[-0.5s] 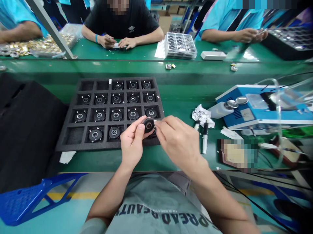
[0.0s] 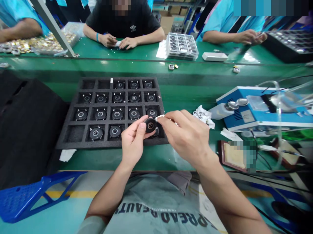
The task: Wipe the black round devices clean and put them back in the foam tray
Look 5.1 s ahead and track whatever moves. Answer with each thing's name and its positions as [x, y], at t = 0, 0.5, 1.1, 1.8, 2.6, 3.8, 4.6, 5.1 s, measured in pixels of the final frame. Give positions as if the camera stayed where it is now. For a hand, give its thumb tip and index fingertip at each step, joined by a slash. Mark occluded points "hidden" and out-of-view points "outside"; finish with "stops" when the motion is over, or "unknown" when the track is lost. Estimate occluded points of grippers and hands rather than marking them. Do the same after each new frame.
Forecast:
small folded white wipe: [159, 118] [166, 128] [160, 126] [159, 121] [167, 121] [162, 125] [161, 121] [166, 121]
left hand: [146, 122]/[148, 116] [146, 123]/[150, 117] [147, 123]/[150, 118] [149, 126]/[152, 119] [143, 121]/[148, 117] [143, 122]/[148, 117] [145, 124]/[152, 118] [151, 130]/[156, 117]
right hand: [165, 122]/[159, 121] [172, 129]/[167, 134] [165, 127]/[163, 131] [161, 122]/[160, 124] [170, 122]/[167, 123] [162, 122]/[162, 125] [161, 119]/[161, 119] [167, 120]/[165, 121]

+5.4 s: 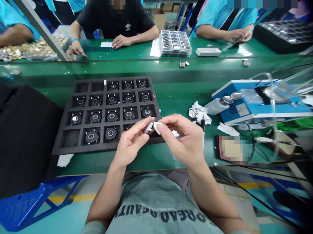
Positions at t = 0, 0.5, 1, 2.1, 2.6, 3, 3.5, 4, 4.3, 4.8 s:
black round watch-like device: [150, 127] [149, 130] [151, 128] [144, 124] [145, 126] [146, 125] [143, 121] [158, 127] [158, 117] [157, 120]
small folded white wipe: [157, 127] [152, 127] [160, 125] [164, 123] [160, 129] [155, 125] [178, 127] [189, 113] [221, 107] [226, 96]
left hand: [149, 136]/[151, 119] [153, 139]/[151, 120] [154, 138]/[152, 119] [143, 123]/[146, 117] [144, 124]/[149, 119] [145, 124]/[148, 119] [140, 120]/[146, 121] [154, 125]/[162, 127] [158, 115]/[159, 113] [164, 128]/[155, 109]
right hand: [159, 126]/[157, 127] [159, 127]/[155, 132] [167, 126]/[161, 129] [165, 120]/[163, 123] [160, 127]/[159, 130] [156, 124]/[155, 126] [181, 121]/[177, 123] [189, 115]/[188, 115] [226, 105]/[221, 106] [228, 96]/[227, 96]

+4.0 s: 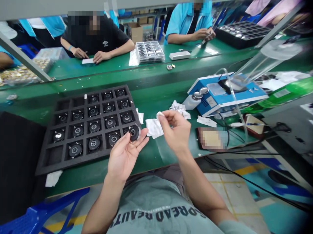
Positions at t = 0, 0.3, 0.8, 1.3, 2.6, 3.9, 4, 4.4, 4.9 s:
black round watch-like device: [133, 133] [131, 124] [132, 126] [135, 129] [126, 123] [123, 127] [123, 127] [123, 126] [124, 125]
small folded white wipe: [159, 116] [185, 106] [197, 94] [196, 96] [185, 106] hidden hidden hidden hidden
white cleaning cloth: hidden hidden hidden hidden hidden [159, 117] [162, 122] [164, 131] [159, 143]
left hand: [130, 131]/[136, 132] [129, 122]/[133, 120] [138, 133]/[130, 117] [139, 137]/[132, 122] [133, 129]/[123, 116] [126, 133]/[119, 121] [126, 132]/[118, 121] [128, 131]/[120, 119] [130, 131]/[121, 118]
right hand: [159, 117]/[160, 118] [188, 105]/[187, 106] [198, 95]/[198, 95] [196, 94]/[196, 97] [185, 106]/[184, 103] [164, 107]/[161, 108] [167, 110]/[166, 113] [165, 121]/[168, 127] [163, 139]/[161, 141]

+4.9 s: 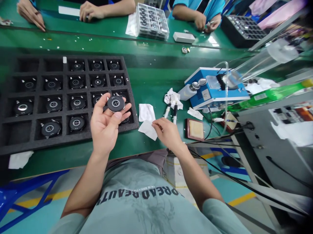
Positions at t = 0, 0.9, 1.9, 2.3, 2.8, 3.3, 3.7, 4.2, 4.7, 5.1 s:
black round watch-like device: [116, 103] [121, 102] [116, 106] [117, 108] [117, 107] [121, 107] [122, 104] [119, 107] [122, 106] [118, 108]
white cleaning cloth: [148, 129] [151, 125] [129, 111] [132, 114] [148, 99] [157, 98] [201, 80] [193, 84] [132, 109] [141, 97]
left hand: [123, 111]/[111, 95] [126, 111]/[116, 94] [128, 117]/[113, 97] [130, 117]/[114, 98] [129, 115]/[115, 98] [131, 116]/[119, 98] [127, 111]/[118, 94] [122, 112]/[118, 97] [124, 110]/[123, 99] [121, 110]/[120, 96]
right hand: [153, 125]/[150, 127] [150, 125]/[150, 126] [131, 115]/[129, 115] [131, 113]/[132, 108] [146, 102]/[144, 104] [158, 97]/[156, 98] [201, 82]/[200, 83] [193, 81]/[192, 86] [133, 110]/[131, 112] [141, 99]/[140, 101]

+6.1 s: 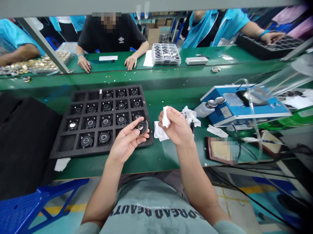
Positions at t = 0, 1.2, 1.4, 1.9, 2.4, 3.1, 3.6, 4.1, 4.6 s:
black round watch-like device: [142, 127] [144, 128] [145, 129] [146, 130] [149, 132] [148, 131] [148, 132] [150, 131] [151, 132]
white cleaning cloth: [166, 117] [147, 133] [156, 118] [160, 119] [150, 127] [152, 123] [149, 126] [160, 126] [161, 128]
left hand: [142, 130]/[143, 118] [148, 134]/[145, 119] [149, 133]/[145, 119] [150, 134]/[146, 120] [153, 138]/[150, 122] [153, 138]/[150, 124] [154, 138]/[151, 124] [154, 137]/[149, 123] [153, 137]/[153, 126]
right hand: [164, 109]/[165, 114] [151, 128]/[150, 131] [159, 117]/[159, 121] [160, 118]/[160, 121] [151, 125]/[149, 128] [156, 122]/[154, 125] [153, 125]/[153, 129] [160, 126]/[160, 129] [160, 126]/[160, 128]

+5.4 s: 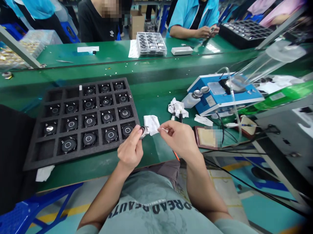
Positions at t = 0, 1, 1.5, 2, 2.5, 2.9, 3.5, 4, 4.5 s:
black round watch-like device: [143, 132] [144, 134] [144, 139] [143, 139] [138, 130] [133, 129] [138, 130] [134, 133] [131, 130]
white cleaning cloth: [161, 129] [157, 134] [158, 139] [153, 136] [150, 131] [150, 115] [142, 128] [136, 126] [134, 134]
left hand: [139, 137]/[141, 131] [139, 137]/[143, 133] [141, 143]/[144, 142] [142, 143]/[141, 140] [141, 132]/[133, 120] [135, 132]/[132, 122] [141, 141]/[139, 119] [141, 146]/[133, 121] [137, 139]/[134, 121]
right hand: [160, 129]/[160, 131] [157, 132]/[156, 135] [156, 136]/[157, 141] [154, 134]/[156, 139] [151, 129]/[150, 132] [151, 113]/[151, 115] [143, 127]/[144, 130] [136, 125]/[137, 127] [134, 134]/[134, 137]

